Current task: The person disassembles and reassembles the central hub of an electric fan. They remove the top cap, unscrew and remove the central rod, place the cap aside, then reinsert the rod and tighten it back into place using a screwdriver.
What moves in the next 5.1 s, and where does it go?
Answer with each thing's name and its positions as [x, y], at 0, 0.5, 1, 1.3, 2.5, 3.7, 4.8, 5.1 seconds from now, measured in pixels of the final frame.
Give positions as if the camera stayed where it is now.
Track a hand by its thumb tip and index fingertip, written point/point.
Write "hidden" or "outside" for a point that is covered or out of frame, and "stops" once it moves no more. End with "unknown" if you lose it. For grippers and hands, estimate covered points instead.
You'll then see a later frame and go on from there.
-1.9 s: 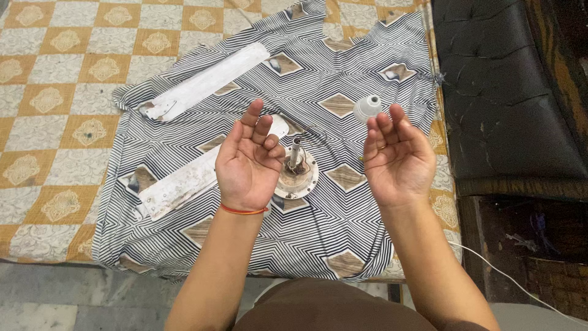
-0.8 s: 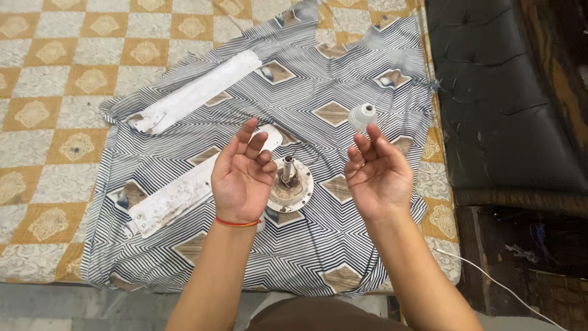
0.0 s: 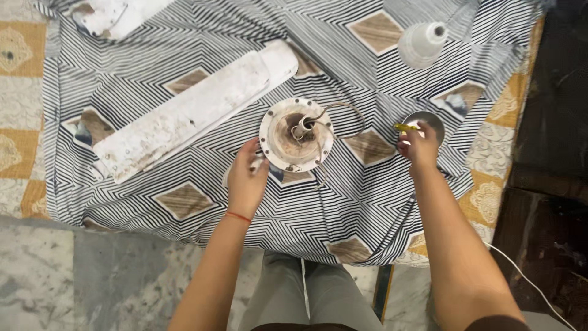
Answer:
white fan motor hub with rod: [297, 135] [297, 135] [297, 135] [284, 141] [289, 147] [293, 139] [295, 131] [306, 142]
white conical fan canopy: [241, 172] [240, 174] [200, 153] [200, 153] [200, 153] [200, 153] [201, 129] [203, 138]
yellow screwdriver: [406, 128] [404, 128] [343, 166] [332, 164] [324, 164] [332, 166] [344, 147] [348, 142]
left hand: [267, 162]/[255, 140] [250, 191]/[244, 176] [283, 157]/[261, 125] [298, 145]/[290, 124] [297, 172]/[271, 134] [326, 127]/[309, 141] [220, 145]/[207, 127] [215, 158]/[189, 142]
right hand: [409, 132]/[417, 124] [397, 126]/[405, 128] [345, 171]/[349, 163] [333, 168]/[338, 162] [324, 167]/[329, 160] [334, 167]/[348, 176] [298, 135]/[299, 145] [319, 173]/[324, 178]

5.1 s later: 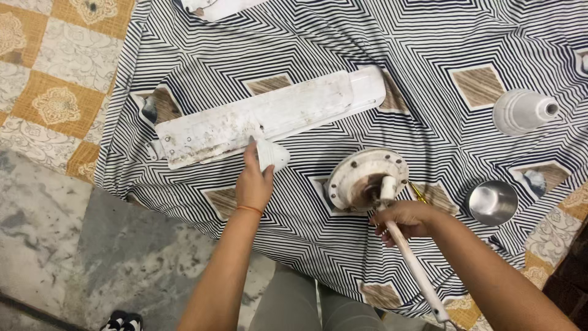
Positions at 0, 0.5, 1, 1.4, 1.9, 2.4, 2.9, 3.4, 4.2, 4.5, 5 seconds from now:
white fan motor hub with rod: [367, 181] [374, 212] [378, 249] [450, 316] outside [391, 271] [313, 232] [332, 182] [328, 189] stops
white conical fan canopy: [270, 154] [279, 183] [280, 200] [280, 222] [260, 252] [249, 173] [253, 148] [278, 132] outside outside [564, 99]
left hand: [271, 169]/[250, 145] [263, 189]/[264, 182] [255, 205]/[258, 194] [237, 237]/[241, 218] [216, 267]/[221, 242] [229, 173]/[225, 154] [236, 143]/[235, 124] [260, 128]/[259, 112] [576, 99]/[586, 23] [381, 83]/[387, 51] [258, 109]/[249, 98]
right hand: [373, 221]/[373, 223] [368, 244]/[375, 240] [377, 275]/[383, 257] [411, 318]/[422, 289] outside [381, 297]/[392, 275] [338, 258]/[342, 254] [331, 187]/[342, 188] outside outside [510, 92]/[538, 66]

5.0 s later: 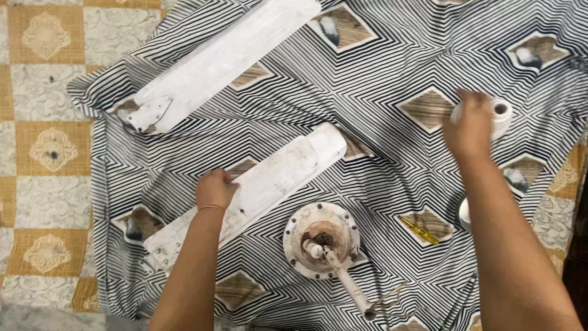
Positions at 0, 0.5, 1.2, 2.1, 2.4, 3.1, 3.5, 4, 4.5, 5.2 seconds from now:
clean white fan blade: [225, 60] [225, 60] [198, 69] [175, 144] [187, 135] [181, 163] stops
stacked dirty white fan blades: [248, 196] [248, 196] [248, 196] [248, 196] [248, 196] [241, 202] [236, 205] [218, 202] stops
left hand: [239, 185]/[228, 178] [248, 210]/[230, 182] [245, 205]/[234, 177] [132, 196]/[122, 171] [151, 187]/[126, 149] [207, 266]/[191, 241] [201, 275]/[187, 240] [275, 314]/[259, 266] [246, 194]/[266, 159] [151, 260]/[163, 218]
right hand: [445, 116]/[458, 92] [294, 137]/[283, 126] [211, 89]/[191, 71] [277, 116]/[250, 89] [266, 118]/[249, 88] [252, 214]/[286, 186] [252, 221]/[278, 186] [350, 290]/[369, 271] [456, 232]/[504, 184] [453, 316]/[499, 292]

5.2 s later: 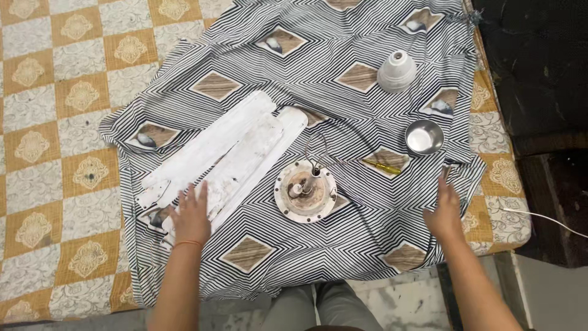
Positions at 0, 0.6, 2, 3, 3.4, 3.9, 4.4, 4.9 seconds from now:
yellow screwdriver: [382, 166] [382, 166] [399, 154] [329, 222] [323, 214] [322, 212] [321, 211] [315, 209]
small steel bowl: [424, 137] [424, 137] [420, 144] [378, 197] stops
left hand: [200, 216]/[204, 180] [271, 243]/[284, 220] [299, 264]/[281, 238] [322, 188]/[319, 171] [321, 184]/[319, 173] [322, 188]/[323, 178] [322, 186]/[321, 175] [314, 189]/[311, 172]
right hand: [425, 209]/[443, 175] [342, 245]/[333, 212] [412, 161]/[414, 158] [332, 231]/[336, 229] [330, 221]/[336, 223] [321, 225]/[323, 222] [330, 214]/[338, 216] [318, 213]/[334, 223]

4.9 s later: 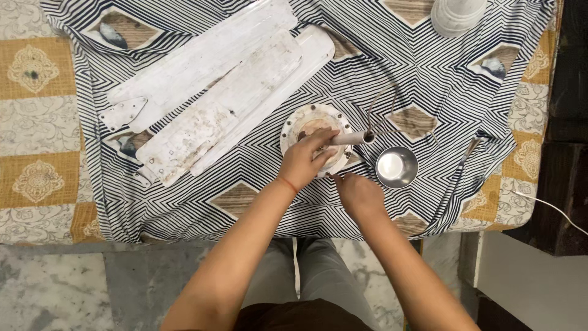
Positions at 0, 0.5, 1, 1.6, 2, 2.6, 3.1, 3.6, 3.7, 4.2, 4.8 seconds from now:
white fan motor hub with rod: [317, 140] [320, 139] [323, 139] [318, 133] [321, 132] [325, 130] [330, 139] [331, 141] [330, 140] [335, 140] [336, 145]
yellow screwdriver: [334, 177] hidden hidden hidden hidden hidden hidden hidden hidden [349, 173] hidden
left hand: [338, 151]/[337, 129] [440, 152]/[470, 97] [412, 116]/[439, 81] [412, 112]/[429, 80] [412, 116]/[434, 82] [419, 128]/[440, 89] [409, 124]/[428, 96] [407, 127]/[431, 95] [407, 126]/[421, 105] [407, 125]/[388, 125] [411, 134]/[416, 88]
right hand: [333, 176]/[348, 189] [336, 186]/[334, 177] [345, 187]/[342, 182] [349, 176]/[349, 175] [340, 177]/[327, 167] [342, 174]/[338, 171] [342, 184]/[342, 182] [347, 181]/[349, 182] [347, 181]/[348, 181] [352, 177]/[356, 180] [350, 175]/[356, 167]

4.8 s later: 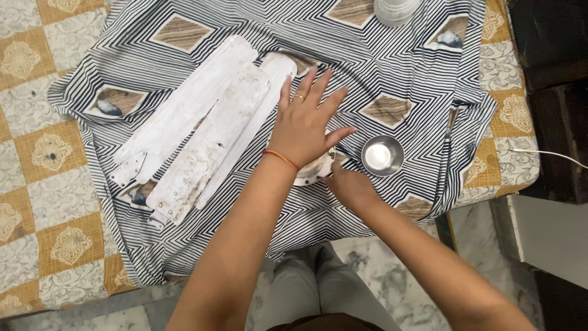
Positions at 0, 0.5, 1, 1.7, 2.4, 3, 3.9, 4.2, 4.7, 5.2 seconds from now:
white fan motor hub with rod: [304, 156] [304, 158] [295, 154] [289, 154] [290, 154] [294, 155] [296, 154] [300, 152] stops
yellow screwdriver: hidden hidden [370, 182] [319, 181] [314, 186] [311, 191] [310, 193] [310, 192] [356, 167] [373, 196]
left hand: [352, 131]/[343, 91] [357, 130]/[351, 86] [355, 123]/[348, 85] [346, 112]/[344, 79] [345, 111]/[343, 80] [344, 110]/[341, 80] [290, 171]/[280, 149] [299, 173]/[290, 151] [300, 172]/[292, 156] [286, 193]/[285, 178]
right hand: [328, 181]/[333, 172] [332, 201]/[333, 199] [353, 191]/[358, 178] [316, 183]/[323, 183] [319, 185]/[323, 179] [323, 189]/[317, 182] [322, 188]/[322, 182] [320, 188]/[317, 180] [357, 174]/[360, 166] [362, 196]/[370, 192]

